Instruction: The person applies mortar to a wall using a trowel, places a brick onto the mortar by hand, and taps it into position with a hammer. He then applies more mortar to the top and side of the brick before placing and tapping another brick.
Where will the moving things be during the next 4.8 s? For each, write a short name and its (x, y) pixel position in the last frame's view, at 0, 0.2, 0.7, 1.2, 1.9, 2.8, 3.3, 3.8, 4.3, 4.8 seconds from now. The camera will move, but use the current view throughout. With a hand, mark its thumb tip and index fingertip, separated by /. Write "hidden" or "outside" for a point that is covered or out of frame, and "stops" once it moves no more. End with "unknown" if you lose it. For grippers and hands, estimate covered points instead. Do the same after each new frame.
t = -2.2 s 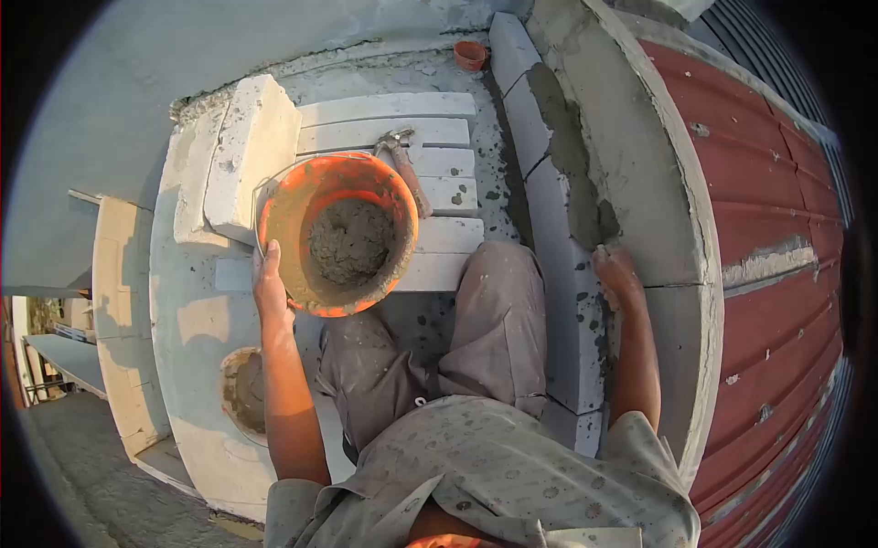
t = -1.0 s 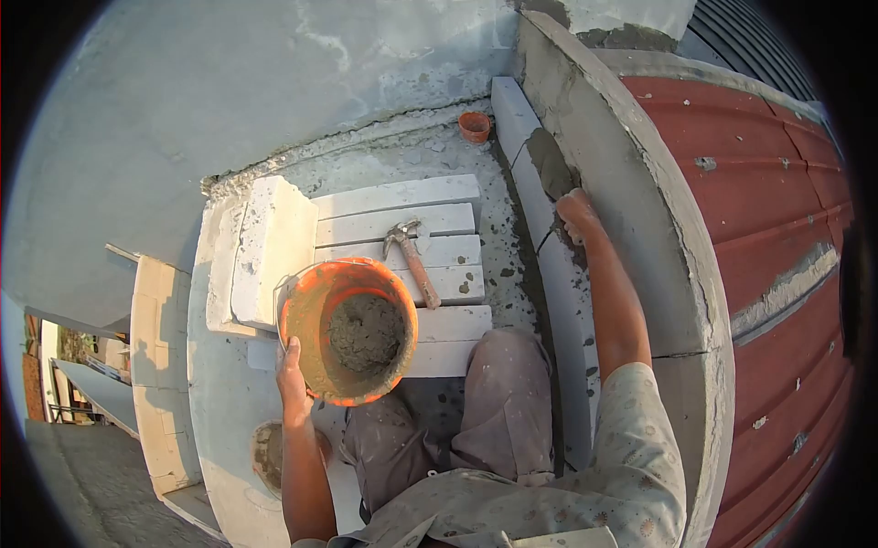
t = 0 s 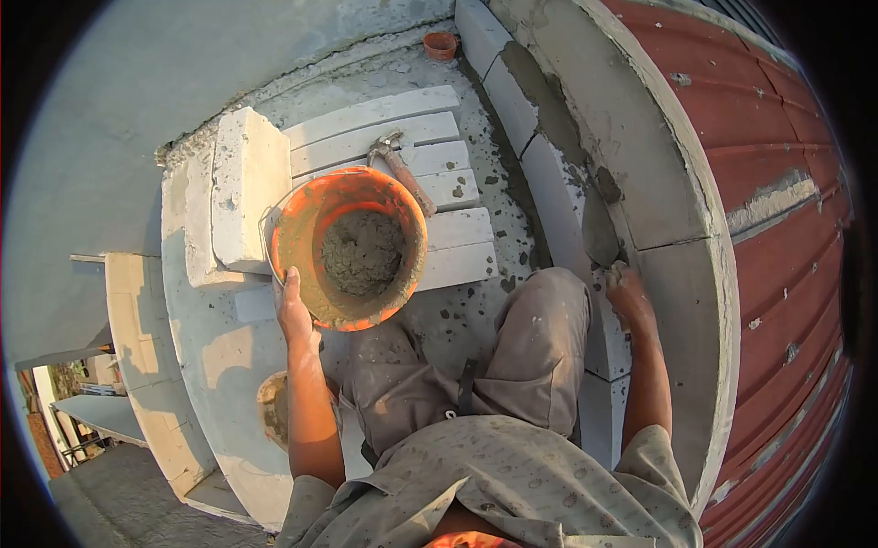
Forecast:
orange mortar bucket with wire handle: (348, 248) (357, 259) (428, 291) (417, 273) (354, 250) (354, 250) (354, 248) (352, 250) stops
pointed trowel with wooden handle: (604, 244) (616, 272) (458, 310) (451, 305) (618, 214) (601, 293) (605, 276) (579, 207) (589, 275) (468, 165)
left hand: (292, 271)/(292, 260) (300, 274)/(293, 255) (414, 292)/(392, 259) (374, 268)/(359, 237) (295, 268)/(294, 253) (295, 267)/(293, 252) (295, 267)/(298, 253) (295, 268)/(292, 251) stops
right hand: (612, 275)/(612, 277) (629, 319)/(634, 304) (477, 348)/(484, 345) (483, 356)/(481, 346) (604, 256)/(618, 241) (607, 310)/(597, 320) (611, 290)/(598, 294) (581, 215)/(572, 229) (592, 293)/(583, 304) (471, 273)/(481, 235)

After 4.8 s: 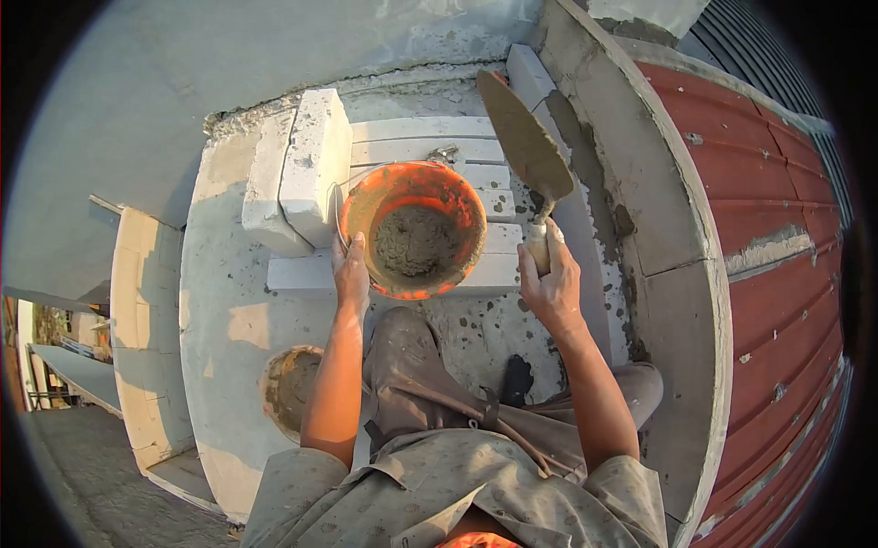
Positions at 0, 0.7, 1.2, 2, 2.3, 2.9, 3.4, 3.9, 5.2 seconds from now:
orange mortar bucket with wire handle: (412, 230) (416, 231) (416, 231) (416, 231) (418, 228) (487, 235) (323, 275) (224, 292) (327, 295)
pointed trowel with wooden handle: (535, 167) (629, 280) (603, 275) (615, 253) (564, 230) (681, 298) (638, 501) (675, 364) (690, 211)
left hand: (356, 235)/(348, 224) (343, 280)/(369, 253) outside (385, 290)/(384, 294) (382, 246)/(383, 252) (430, 285)/(414, 288) (292, 339)/(303, 343) (211, 344)/(237, 348) (321, 362)/(332, 361)
right hand: (525, 252)/(536, 223) (609, 319)/(624, 301) (586, 315)/(603, 301) (585, 302)/(587, 290) (548, 289)/(545, 279) (691, 364)/(680, 372) (606, 542)/(603, 539) (665, 428)/(661, 429) (705, 256)/(700, 271)

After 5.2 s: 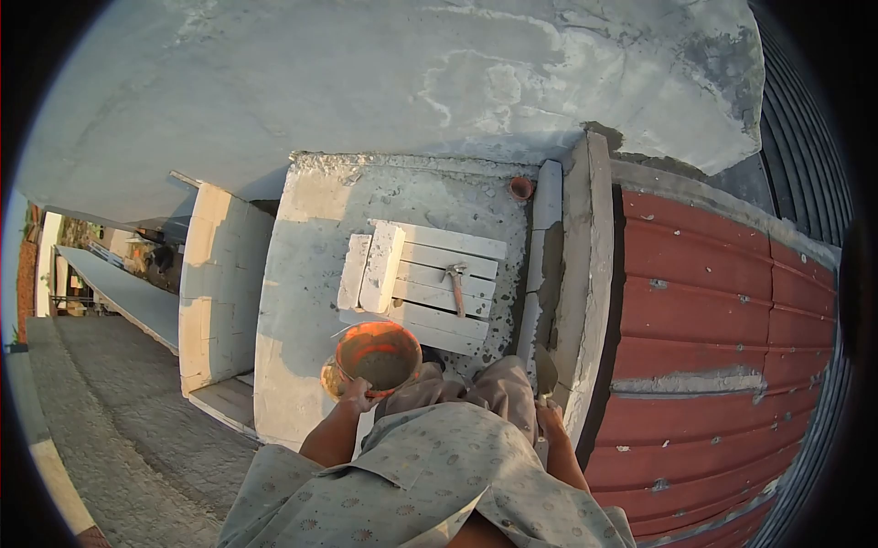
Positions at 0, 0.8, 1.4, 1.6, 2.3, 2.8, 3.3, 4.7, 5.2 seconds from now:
orange mortar bucket with wire handle: (377, 358) (405, 333) (417, 325) (415, 332) (427, 320) (426, 262) (457, 213) (481, 228) (463, 260)
pointed trowel with wooden handle: (546, 377) (519, 281) (510, 289) (510, 281) (518, 272) (473, 242) (467, 238) (573, 198) (555, 170)
left hand: (370, 384)/(373, 381) (407, 366)/(408, 368) (407, 356)/(402, 354) (407, 363)/(404, 362) (422, 348)/(417, 350) (413, 292)/(395, 280) (433, 242)/(417, 216) (465, 251)/(456, 245) (447, 286)/(438, 286)
right hand: (533, 402)/(534, 404) (532, 304)/(535, 295) (517, 309)/(522, 302) (520, 305)/(527, 297) (527, 292)/(537, 286) (503, 263)/(502, 252) (488, 255)/(489, 260) (567, 218)/(570, 220) (551, 170)/(548, 173)

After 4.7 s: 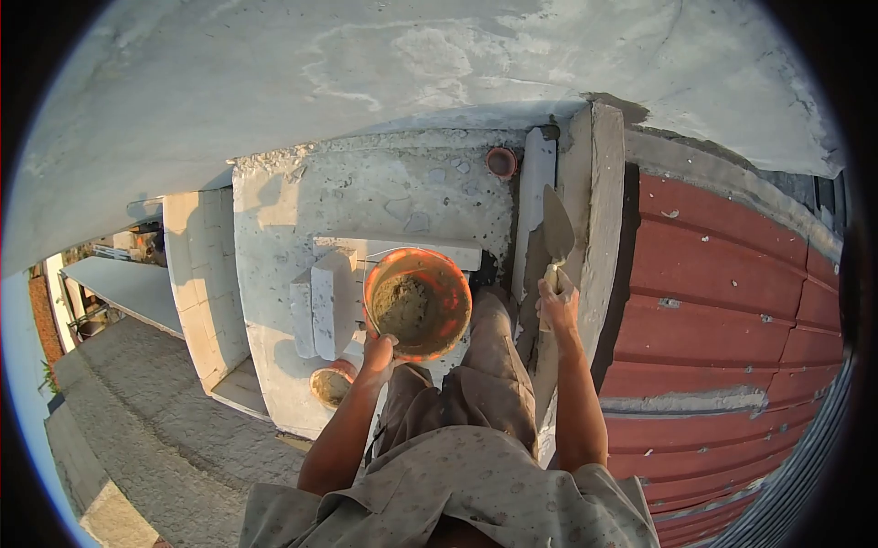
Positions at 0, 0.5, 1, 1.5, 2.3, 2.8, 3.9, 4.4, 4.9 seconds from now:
orange mortar bucket with wire handle: (417, 304) (409, 317) (425, 313) (421, 304) (426, 311) (424, 310) (424, 298) (410, 296) (392, 302)
pointed trowel with wooden handle: (557, 240) (541, 159) (547, 145) (551, 158) (553, 162) (547, 154) (487, 216) (414, 331) (525, 241)
left hand: (396, 340)/(391, 320) (391, 354)/(385, 348) (405, 350)/(399, 340) (400, 337)/(391, 333) (418, 360)/(404, 346) (415, 365)/(405, 349) (402, 333)/(398, 321) (380, 332)/(363, 289) (379, 340)/(377, 328)
right hand: (542, 280)/(549, 272) (535, 159)/(531, 163) (535, 153)/(533, 159) (536, 171)/(542, 173) (537, 174)/(545, 175) (527, 171)/(531, 177) (517, 258)/(509, 245) (430, 367)/(430, 359) (523, 302)/(520, 281)

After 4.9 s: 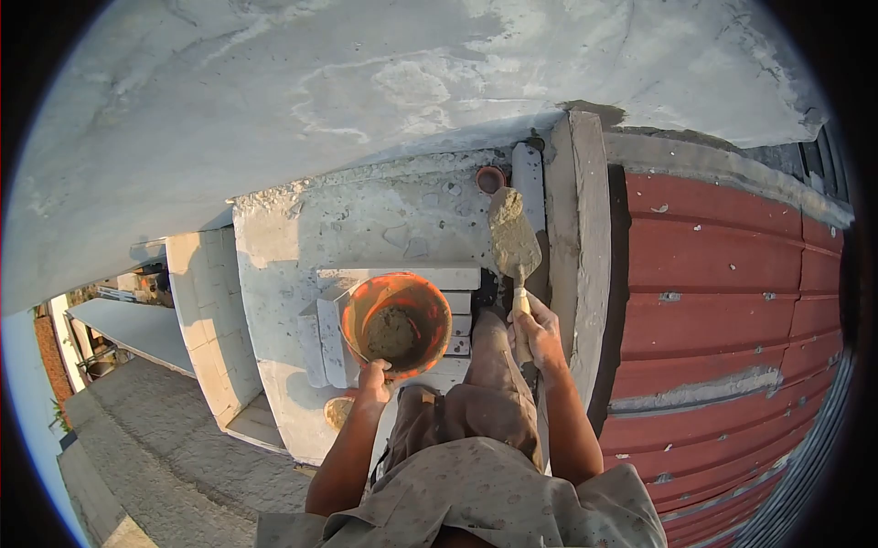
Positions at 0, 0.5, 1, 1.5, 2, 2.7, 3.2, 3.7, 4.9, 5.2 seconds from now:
orange mortar bucket with wire handle: (397, 326) (420, 337) (421, 302) (392, 340) (416, 332) (401, 341) (409, 418) (472, 482) (488, 535) (495, 522)
pointed trowel with wooden handle: (516, 253) (478, 294) (430, 336) (552, 209) (534, 198) (537, 292) (420, 438) (460, 521) (470, 546) outside
left hand: (387, 363)/(384, 352) (401, 369)/(395, 352) (384, 340)/(377, 319) (384, 378)/(382, 368) (403, 365)/(399, 357) (381, 379)/(383, 371) (372, 440)/(378, 413) (440, 489)/(453, 472) (475, 538)/(488, 523) (479, 528)/(489, 515)
right hand: (520, 313)/(515, 292) (511, 338)/(508, 316) (466, 375)/(455, 361) (534, 233)/(548, 223) (517, 213)/(523, 213) (518, 325)/(531, 316) (418, 465)/(418, 455) (447, 536)/(451, 527) outside outside

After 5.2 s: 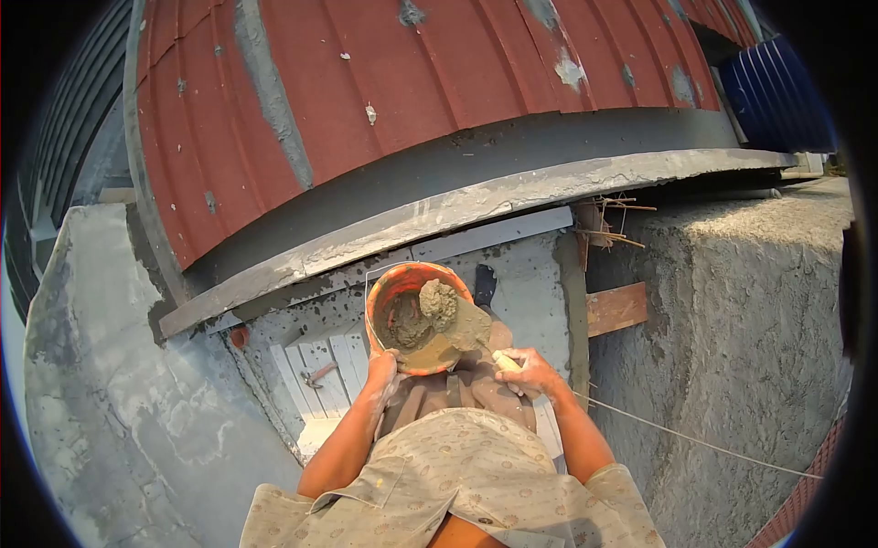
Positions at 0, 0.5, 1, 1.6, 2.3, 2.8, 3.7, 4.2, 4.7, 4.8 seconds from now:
orange mortar bucket with wire handle: (418, 318) (411, 304) (401, 308) (373, 312) (397, 313) (394, 330) (372, 306) (367, 306) (381, 297) (388, 293)
pointed trowel with wooden handle: (471, 333) (578, 274) (522, 263) (425, 301) (427, 354) (517, 259) (372, 333) (378, 283) (405, 298) (413, 290)
left hand: (400, 358)/(393, 337) (396, 340)/(391, 327) (385, 343)/(379, 329) (352, 344)/(337, 300) (369, 355)/(365, 329) (382, 367)/(374, 348) (333, 349)/(330, 301) (329, 347)/(320, 301) (353, 339)/(345, 293) (356, 337)/(345, 292)
right hand: (498, 378)/(494, 360) (562, 312)/(564, 303) (512, 289)/(512, 288) (443, 338)/(443, 323) (451, 398)/(442, 378) (505, 269)/(506, 271) (432, 354)/(416, 335) (437, 331)/(421, 302) (451, 348)/(446, 326) (448, 335)/(446, 320)

